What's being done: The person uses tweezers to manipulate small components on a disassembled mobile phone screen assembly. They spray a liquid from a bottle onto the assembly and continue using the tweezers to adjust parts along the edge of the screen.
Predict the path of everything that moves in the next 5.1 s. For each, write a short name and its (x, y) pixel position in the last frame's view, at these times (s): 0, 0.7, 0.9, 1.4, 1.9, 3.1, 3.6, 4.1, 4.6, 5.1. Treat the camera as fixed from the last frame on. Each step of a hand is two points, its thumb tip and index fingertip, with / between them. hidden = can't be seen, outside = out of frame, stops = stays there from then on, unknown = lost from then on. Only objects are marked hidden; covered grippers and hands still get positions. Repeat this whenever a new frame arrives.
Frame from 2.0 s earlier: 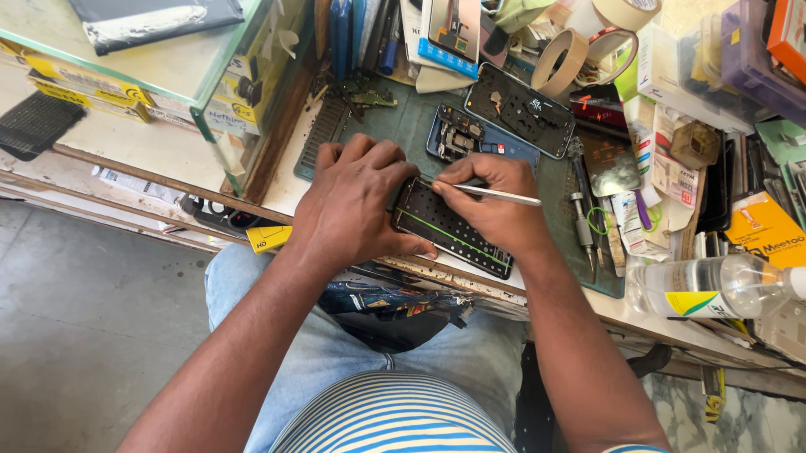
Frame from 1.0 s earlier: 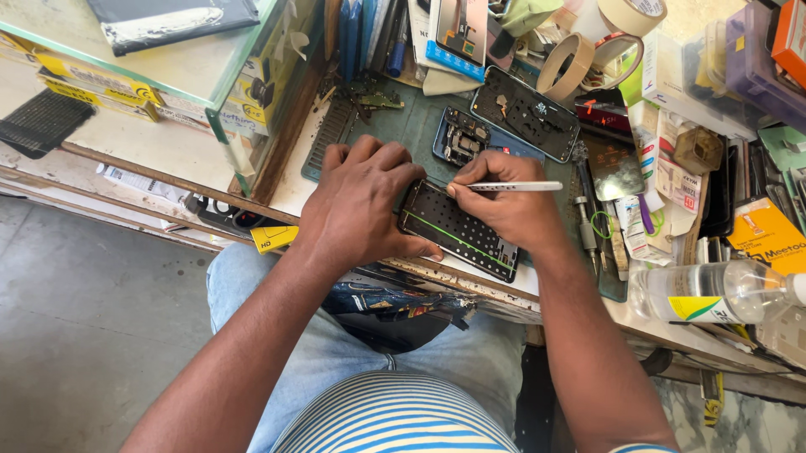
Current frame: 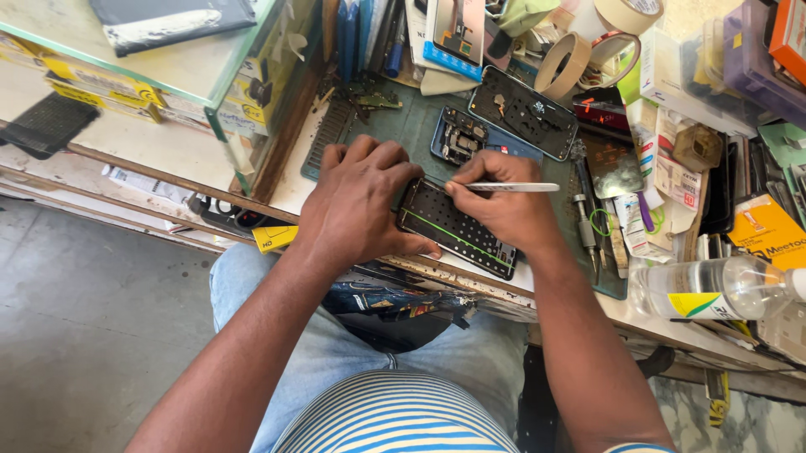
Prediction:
silver metal tweezers: (499, 187) (495, 197) (490, 202) (498, 206) (531, 231) (487, 185) (478, 187) (479, 186) (477, 189) (480, 180)
left hand: (433, 263)/(414, 176) (435, 265)/(416, 177) (433, 265)/(416, 178) (430, 265)/(412, 176) (439, 259)/(426, 166) (424, 253)/(398, 207) (427, 244)/(400, 210) stops
right hand: (448, 188)/(456, 185) (449, 197)/(454, 185) (447, 202)/(454, 186) (450, 197)/(459, 188) (482, 219)/(493, 211) (441, 185)/(444, 177) (430, 186)/(434, 180) (430, 184)/(437, 180) (429, 190)/(435, 186) (433, 179)/(436, 178)

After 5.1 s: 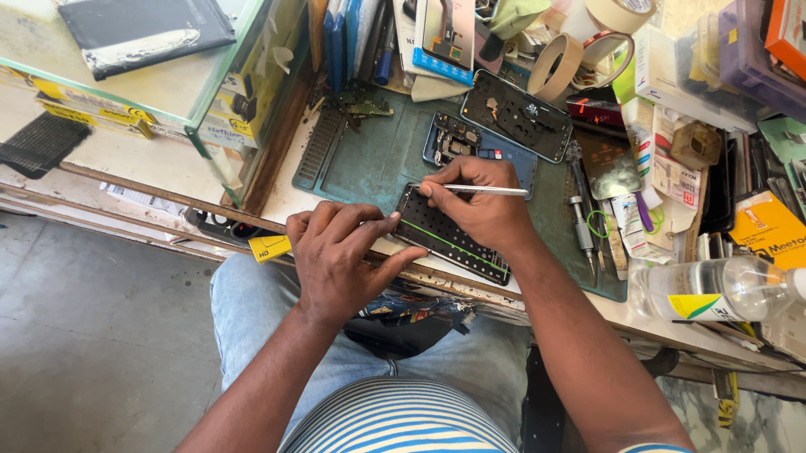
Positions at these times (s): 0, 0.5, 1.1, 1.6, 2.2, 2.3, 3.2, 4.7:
silver metal tweezers: (472, 189) (472, 195) (472, 189) (474, 191) (476, 189) (476, 193) (465, 211) (465, 205)
right hand: (425, 189)/(429, 188) (422, 192)/(427, 188) (428, 186)/(434, 187) (427, 185)/(433, 186) (434, 192)/(435, 178) (432, 196)/(433, 181) (417, 210)/(422, 203) (420, 206)/(423, 203)

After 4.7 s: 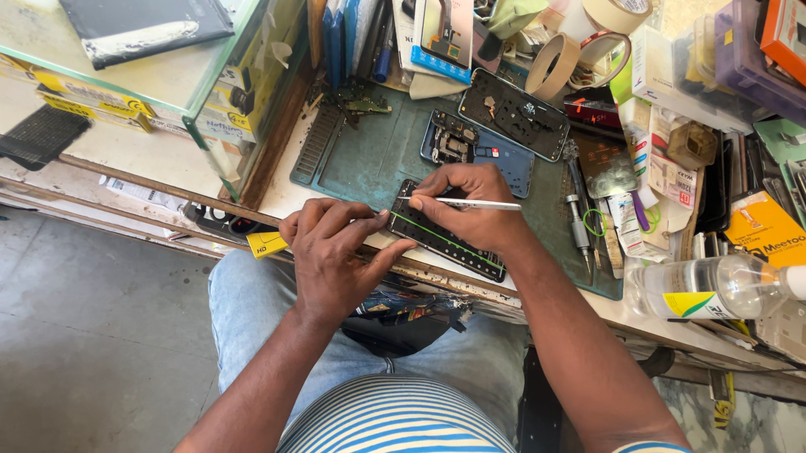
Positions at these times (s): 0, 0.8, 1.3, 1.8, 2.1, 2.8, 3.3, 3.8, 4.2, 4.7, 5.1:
right hand: (418, 203)/(422, 200) (415, 207)/(418, 201) (417, 200)/(420, 197) (418, 190)/(422, 189) stops

